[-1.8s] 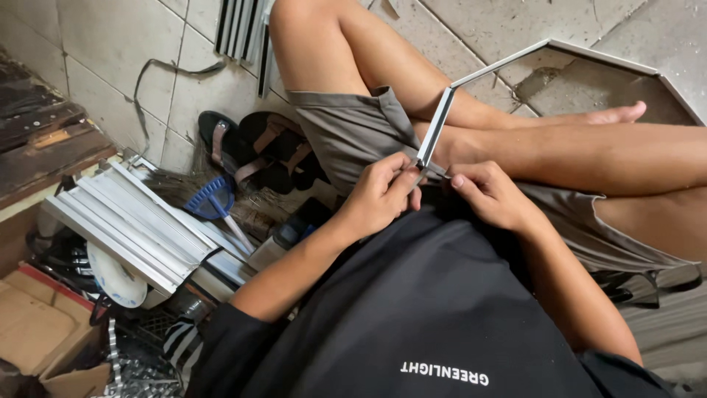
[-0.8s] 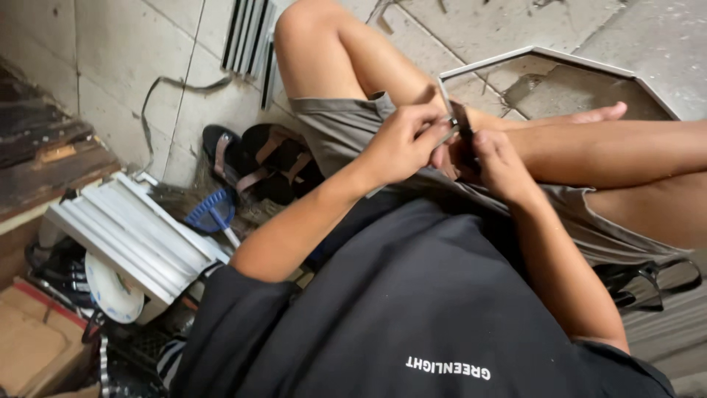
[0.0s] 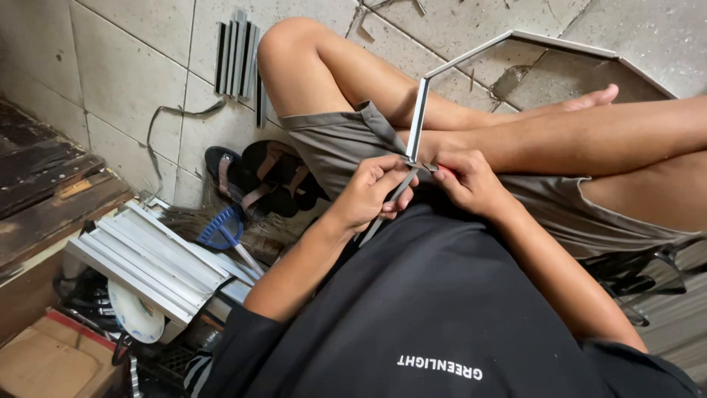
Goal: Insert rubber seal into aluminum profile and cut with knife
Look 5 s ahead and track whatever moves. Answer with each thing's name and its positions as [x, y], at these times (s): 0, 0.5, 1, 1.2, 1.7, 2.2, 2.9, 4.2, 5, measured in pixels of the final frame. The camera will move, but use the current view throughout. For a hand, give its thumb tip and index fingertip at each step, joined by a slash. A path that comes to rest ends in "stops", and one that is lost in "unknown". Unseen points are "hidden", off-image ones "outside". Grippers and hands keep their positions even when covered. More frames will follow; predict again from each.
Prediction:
red utility knife: [429, 169] [445, 161] [451, 149] [452, 145] [459, 137] [460, 129] [552, 102] [682, 155] [679, 152]
chain of aluminum profiles on rubber seal: [563, 45] [566, 37] [566, 37] [566, 37] [566, 37] [566, 37] [661, 62] outside outside
short aluminum profile piece: [389, 206] [392, 183] [415, 177] [409, 168] [211, 64] [218, 62] stops
short aluminum profile piece: [418, 119] [398, 51] [398, 51] [398, 51] [398, 51] [398, 51] [513, 90] [512, 140] [513, 151]
short aluminum profile piece: [468, 54] [468, 16] [468, 16] [468, 16] [468, 16] [468, 16] [555, 49] [658, 138] [650, 123]
left hand: [409, 169]/[417, 182] [391, 170]/[397, 187] [410, 177]/[430, 160] [399, 163]/[420, 156] [157, 38]/[158, 28] outside [505, 100]/[509, 116] [542, 142]/[532, 152] [542, 151]/[536, 169]
right hand: [434, 168]/[448, 181] [448, 157]/[454, 174] [458, 140]/[454, 167] [460, 138]/[453, 166] [468, 131]/[450, 160] [464, 121]/[440, 162] [542, 78]/[536, 63] [601, 137]/[612, 170] [622, 129]/[625, 141]

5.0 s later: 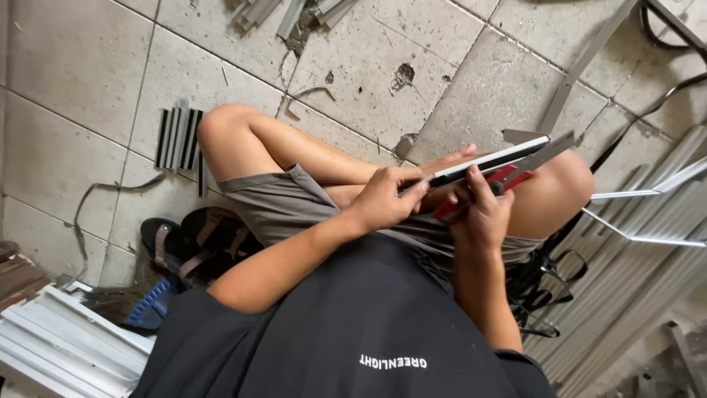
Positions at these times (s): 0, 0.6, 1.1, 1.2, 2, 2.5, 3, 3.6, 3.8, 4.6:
red utility knife: [508, 177] [506, 187] [506, 183] [505, 182] [496, 191] [490, 190] [481, 182] [453, 191] [450, 193] [442, 195]
chain of aluminum profiles on rubber seal: [558, 105] [537, 72] [541, 87] [544, 91] [557, 100] [556, 100] [555, 98] [548, 96] [542, 96] [538, 100]
short aluminum profile piece: [411, 189] [407, 193] [407, 192] [407, 191] [404, 214] [397, 212] [392, 213] stops
short aluminum profile piece: [490, 160] [495, 171] [489, 170] [487, 171] [474, 175] [467, 181] [453, 184] [442, 180] [443, 185] [437, 182]
left hand: [426, 185]/[425, 199] [422, 189]/[417, 201] [416, 188]/[419, 189] [416, 188]/[416, 191] [415, 211]/[415, 218] [408, 207]/[405, 213] [398, 207]/[399, 200] [399, 210]/[389, 217] [399, 213]/[387, 221] [396, 213]/[383, 221]
right hand: [472, 165]/[477, 173] [466, 177]/[465, 179] [468, 180]/[470, 177] [469, 180]/[477, 181] [468, 179]/[473, 191] [458, 185]/[462, 196] [447, 185]/[454, 191] [423, 203]/[430, 196] [420, 204]/[426, 196] [411, 213]/[421, 198]

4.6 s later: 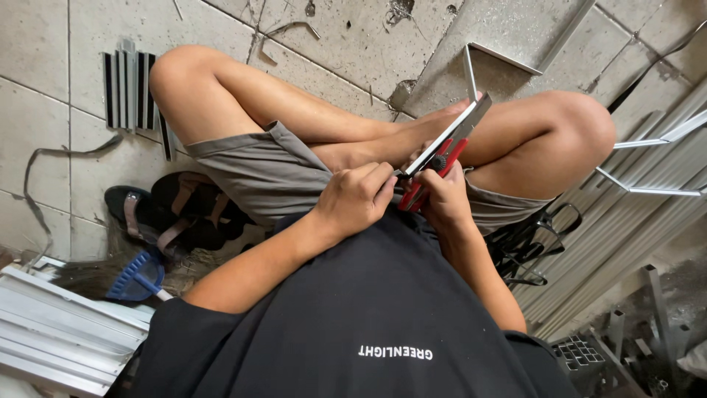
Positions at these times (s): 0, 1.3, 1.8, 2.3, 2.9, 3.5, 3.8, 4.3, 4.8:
red utility knife: [446, 155] [451, 150] [451, 143] [477, 113] [474, 118] [475, 118] [471, 116] [472, 121] [465, 122]
chain of aluminum profiles on rubber seal: [564, 38] [566, 45] [560, 45] [557, 43] [567, 50] [556, 49] [554, 45] [553, 42] [543, 38]
short aluminum profile piece: [389, 179] [376, 180] [380, 171] [370, 175] [371, 177] [371, 182] stops
short aluminum profile piece: [441, 139] [432, 147] [440, 134] [453, 111] [460, 114] [460, 109] [464, 100] [465, 102] [456, 107]
left hand: [396, 178]/[382, 187] [388, 175]/[378, 182] [397, 168]/[388, 179] [406, 140]/[415, 154] [405, 153]/[405, 172] [408, 153]/[410, 172] [413, 150]/[410, 170] [414, 156]/[411, 172] [412, 160]/[412, 175]
right hand: [411, 176]/[422, 158] [417, 159]/[424, 160] [423, 149]/[426, 148] [434, 119]/[449, 127] [437, 125]/[446, 132] [436, 128]/[453, 126] [419, 137]/[443, 124] [414, 146]/[438, 132] [410, 150]/[431, 139]

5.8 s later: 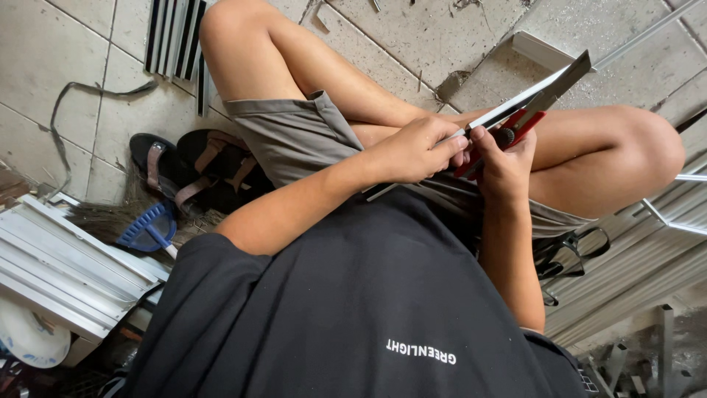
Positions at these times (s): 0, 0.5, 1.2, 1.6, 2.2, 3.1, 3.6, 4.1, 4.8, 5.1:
red utility knife: [521, 117] [528, 113] [478, 140] [482, 143] [468, 155] [456, 138] [413, 128] [480, 124] [495, 86] [489, 87]
chain of aluminum profiles on rubber seal: [632, 41] [658, 38] [700, 20] outside [702, 27] [670, 47] [657, 48] outside outside outside
short aluminum profile piece: [415, 164] [429, 136] [424, 120] [426, 126] [431, 142] outside [166, 34] stops
short aluminum profile piece: [519, 98] [509, 103] [539, 87] [537, 94] [521, 101] [475, 111] [423, 102] [417, 66] [406, 147] [403, 149]
left hand: [461, 140]/[458, 162] [460, 127]/[469, 133] [479, 107]/[478, 123] [476, 118]/[475, 139] [479, 135]/[481, 153] outside [473, 101]/[435, 105] [470, 42]/[481, 40] [444, 107]/[448, 119] [437, 108]/[441, 122]
right hand: [473, 126]/[494, 125] [495, 122]/[493, 127] [491, 144]/[459, 149] [491, 149]/[461, 149] [477, 171]/[457, 159] [465, 122]/[447, 143] [412, 115]/[400, 132] [467, 108]/[450, 113] [465, 77]/[467, 88] [469, 76]/[470, 84]

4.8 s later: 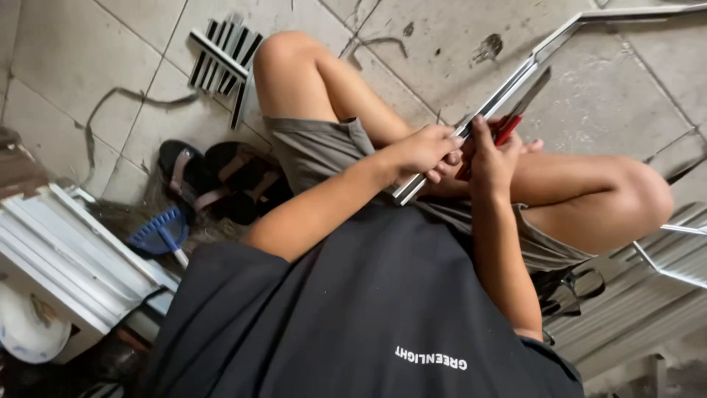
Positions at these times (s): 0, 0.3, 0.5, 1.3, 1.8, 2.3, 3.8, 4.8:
red utility knife: [508, 126] [502, 127] [504, 125] [496, 133] [495, 133] [489, 133] [475, 138] [454, 149]
chain of aluminum profiles on rubber seal: [608, 15] [595, 18] [587, 17] [552, 30] [551, 31] [553, 29] [600, 9] [621, 11]
short aluminum profile piece: [425, 171] [422, 174] [422, 174] [420, 171] [420, 170] [417, 169] [429, 126] [421, 136]
left hand: [463, 139]/[465, 150] [457, 139]/[459, 153] [459, 139]/[460, 157] [456, 140]/[460, 153] [453, 139]/[457, 152] [451, 137]/[452, 155] [448, 116]/[449, 132] [439, 130]/[445, 143]
right hand: [482, 116]/[483, 125] [485, 116]/[485, 122] [476, 112]/[479, 113] [463, 124]/[465, 137] [461, 123]/[461, 134] [457, 120]/[455, 133] [486, 137]/[445, 151] [455, 151]/[453, 163]

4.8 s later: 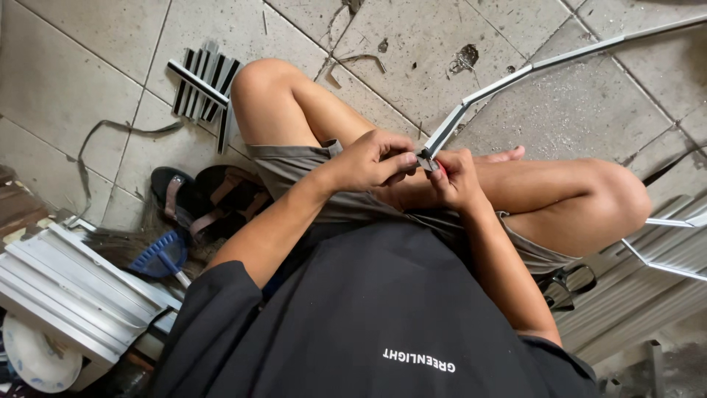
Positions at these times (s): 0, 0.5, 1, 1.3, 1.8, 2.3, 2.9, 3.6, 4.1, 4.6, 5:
red utility knife: [433, 168] [442, 145] [486, 140] [499, 133] [492, 129] [509, 131] [518, 140] [514, 137] [503, 132] [493, 133] [502, 139]
chain of aluminum profiles on rubber seal: [569, 55] [568, 52] [573, 66] [573, 66] [596, 65] [659, 71] [685, 102] outside [703, 59] outside [698, 74]
short aluminum profile piece: [398, 161] [429, 225] [189, 62] [199, 81] stops
left hand: [414, 157]/[420, 169] [438, 223]/[438, 242] [185, 55]/[189, 50] [200, 46]/[177, 28] [433, 100]/[435, 104] [466, 139]/[460, 158] [461, 143]/[458, 160] [468, 152]/[457, 158] [467, 153]/[456, 158] [453, 141]/[447, 154] [463, 147]/[456, 159]
right hand: [433, 172]/[434, 179] [441, 151]/[436, 168] [507, 132]/[463, 146] [524, 126]/[475, 128] [475, 116]/[466, 124] [487, 120]/[480, 125] [483, 133]/[491, 139] [480, 136]/[490, 140] [474, 129]/[479, 136] [457, 128]/[464, 133] [472, 130]/[482, 134]

